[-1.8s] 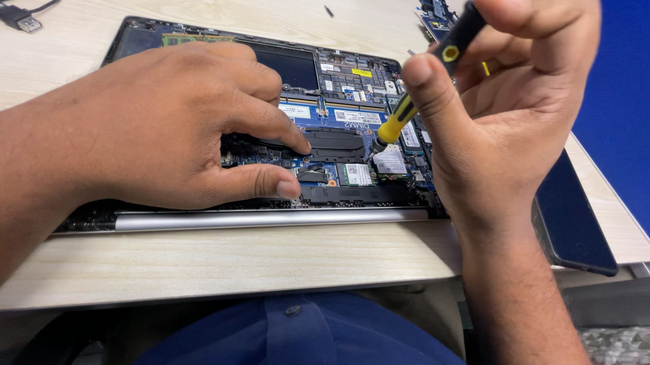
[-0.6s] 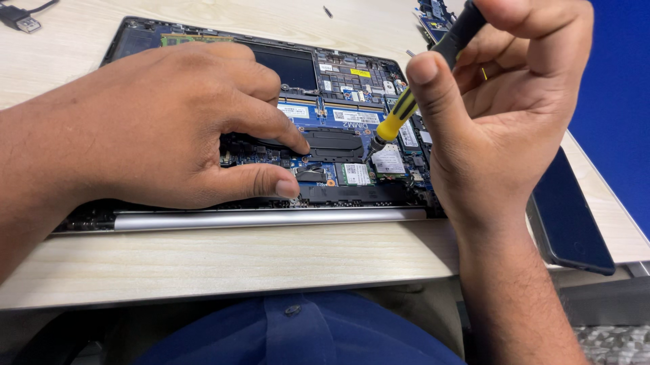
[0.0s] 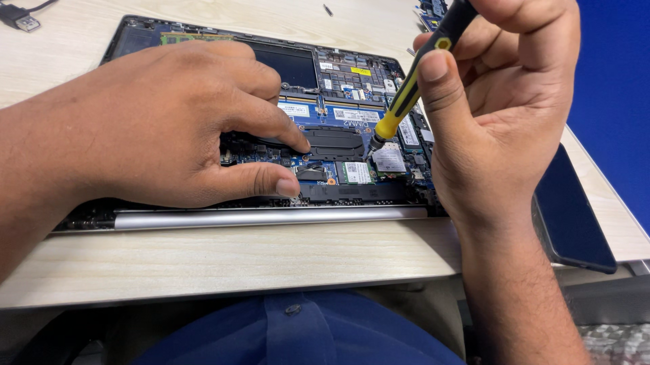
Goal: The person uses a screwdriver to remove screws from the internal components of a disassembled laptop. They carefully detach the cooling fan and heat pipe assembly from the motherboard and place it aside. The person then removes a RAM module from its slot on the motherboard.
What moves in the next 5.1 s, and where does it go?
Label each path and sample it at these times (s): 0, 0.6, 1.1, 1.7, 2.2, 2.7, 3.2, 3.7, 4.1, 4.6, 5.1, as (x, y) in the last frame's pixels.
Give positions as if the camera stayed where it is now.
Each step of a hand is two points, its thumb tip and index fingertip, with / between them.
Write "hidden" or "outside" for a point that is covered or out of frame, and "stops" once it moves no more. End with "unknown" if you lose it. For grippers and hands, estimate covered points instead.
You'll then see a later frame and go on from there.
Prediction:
yellow and black screwdriver: (416, 81) (407, 74) (450, 79) (441, 81) (433, 77) (407, 88) (407, 85) (413, 80) (415, 80) (428, 75) (438, 71)
left hand: (295, 198)/(292, 142) (293, 197)/(291, 142) (291, 195)/(289, 144) (283, 128)/(306, 43) (251, 58)/(265, 42) (198, 39)/(196, 42) (183, 60)/(234, 36) (160, 37)/(200, 28) (191, 73)/(218, 64) (187, 74)/(216, 63) (194, 68)/(217, 60)
right hand: (423, 62)/(473, 24) (403, 74)/(463, 15) (441, 86)/(532, 14) (438, 94)/(511, 25) (441, 107)/(508, 34) (415, 89)/(485, 41) (427, 105)/(479, 49) (427, 96)/(483, 45) (424, 77)/(489, 37) (428, 82)/(487, 56) (447, 85)/(500, 79)

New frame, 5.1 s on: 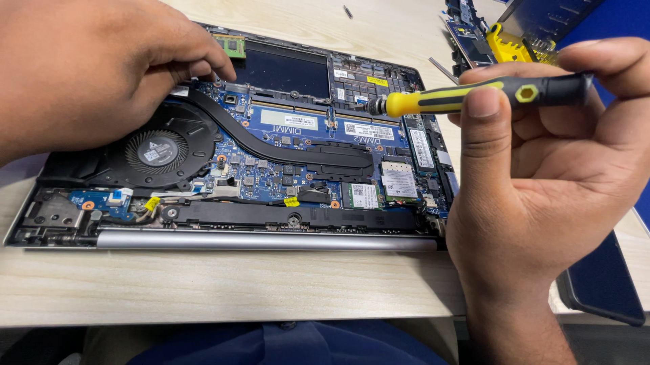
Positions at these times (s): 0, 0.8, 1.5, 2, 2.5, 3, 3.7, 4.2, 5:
yellow and black screwdriver: (469, 97) (489, 93) (560, 161) (522, 128) (497, 120) (488, 125) (460, 107) (397, 137) (263, 140)
left hand: (197, 72)/(222, 64) (207, 72)/(218, 68) (200, 69)/(213, 67) (194, 73)/(208, 73) (177, 161)/(185, 137) (173, 163)/(182, 156) (102, 138)/(146, 102) outside/(69, 177) outside/(39, 83)
right hand: (479, 116)/(544, 113) (514, 114)/(558, 129) (547, 124)/(602, 107) (543, 114)/(601, 70) (509, 127)/(591, 60) (496, 126)/(582, 68) (466, 126)/(585, 45) (402, 144)/(499, 68) (283, 155)/(373, 66)

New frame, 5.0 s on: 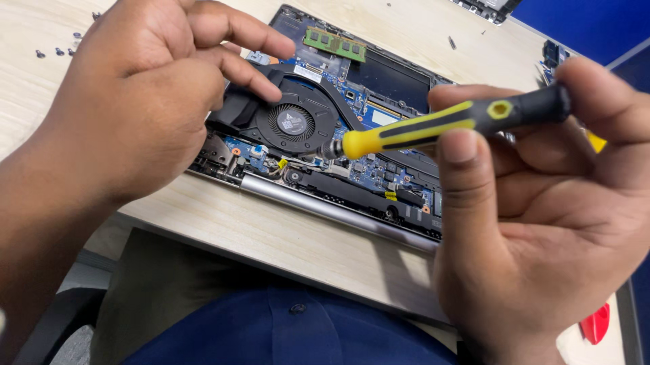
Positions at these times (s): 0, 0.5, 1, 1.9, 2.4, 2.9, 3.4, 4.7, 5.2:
yellow and black screwdriver: (442, 124) (439, 130) (594, 172) (633, 189) (574, 163) outside (626, 202) (590, 192) (601, 195)
left hand: (210, 74)/(268, 42) (212, 76)/(274, 50) (258, 138)/(358, 53) (298, 173)/(366, 106) (318, 179)/(361, 117) (323, 161)/(375, 76) (321, 160)/(380, 73) (311, 218)/(385, 133) (323, 181)/(362, 127)
right hand: (463, 137)/(564, 88) (460, 143)/(552, 95) (616, 175)/(637, 158) outside (628, 173)/outside outside outside/(632, 206) outside outside

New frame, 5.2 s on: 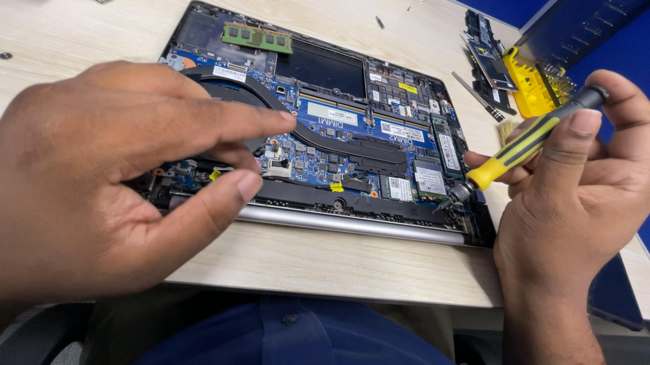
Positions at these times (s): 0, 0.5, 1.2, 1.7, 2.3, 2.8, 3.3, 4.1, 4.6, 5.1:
yellow and black screwdriver: (523, 145) (519, 134) (500, 128) (419, 118) (377, 6) outside outside (373, 131) (363, 134) (360, 136)
left hand: (244, 186)/(272, 122) (237, 168)/(237, 11) (236, 190)/(254, 124) (238, 187)/(256, 140) (236, 181)/(242, 144) (245, 178)/(244, 142) (249, 175)/(248, 140) (230, 118)/(236, 102) (233, 134)/(229, 109) (243, 148)/(229, 130)
right hand: (578, 131)/(581, 95) (576, 123)/(593, 97) (560, 111)/(584, 73) (462, 108)/(496, 48) outside/(433, 5) outside/(388, 1) outside (442, 95)/(422, 116) (433, 97)/(417, 115) (428, 101)/(416, 119)

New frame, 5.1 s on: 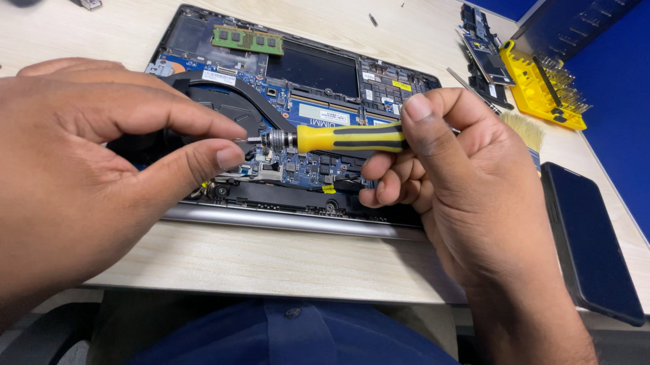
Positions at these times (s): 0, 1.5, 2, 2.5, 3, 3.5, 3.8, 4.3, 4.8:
yellow and black screwdriver: (353, 138) (371, 102) (346, 125) (326, 129) (320, 117) (311, 117) (307, 122) (302, 125) (242, 79)
left hand: (238, 152)/(225, 134) (203, 156)/(209, 147) (210, 163)/(208, 143) (198, 171)/(215, 117) (190, 163)/(202, 111) (190, 174)/(206, 110) (193, 186)/(215, 125) (199, 189)/(214, 130) (199, 195)/(215, 126)
right hand: (419, 102)/(407, 120) (444, 81)/(470, 47) (407, 95)/(445, 67) (368, 106)/(416, 70) (365, 89)/(413, 62) (351, 90)/(401, 62) (348, 99)/(395, 58) (340, 103)/(392, 68) (237, 118)/outside

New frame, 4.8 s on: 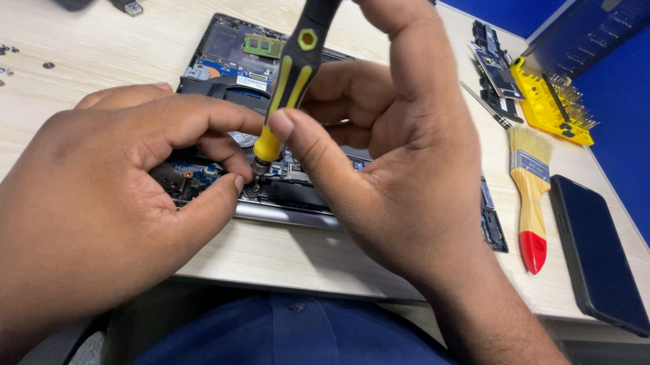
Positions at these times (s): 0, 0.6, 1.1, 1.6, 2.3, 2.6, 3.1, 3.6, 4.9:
yellow and black screwdriver: (292, 81) (297, 83) (285, 77) (270, 76) (297, 81) (298, 81) (300, 82) (284, 80) (296, 81)
left hand: (238, 186)/(256, 123) (232, 183)/(241, 95) (228, 183)/(242, 90) (228, 182)/(236, 89) (229, 183)/(243, 88) (230, 181)/(243, 87) (228, 182)/(244, 85) (230, 185)/(242, 86) (246, 181)/(253, 95)
right hand: (286, 116)/outside (290, 134)/outside (291, 104)/outside (277, 101)/outside (299, 104)/outside (297, 107)/outside (302, 108)/outside (271, 112)/outside (297, 80)/(357, 14)

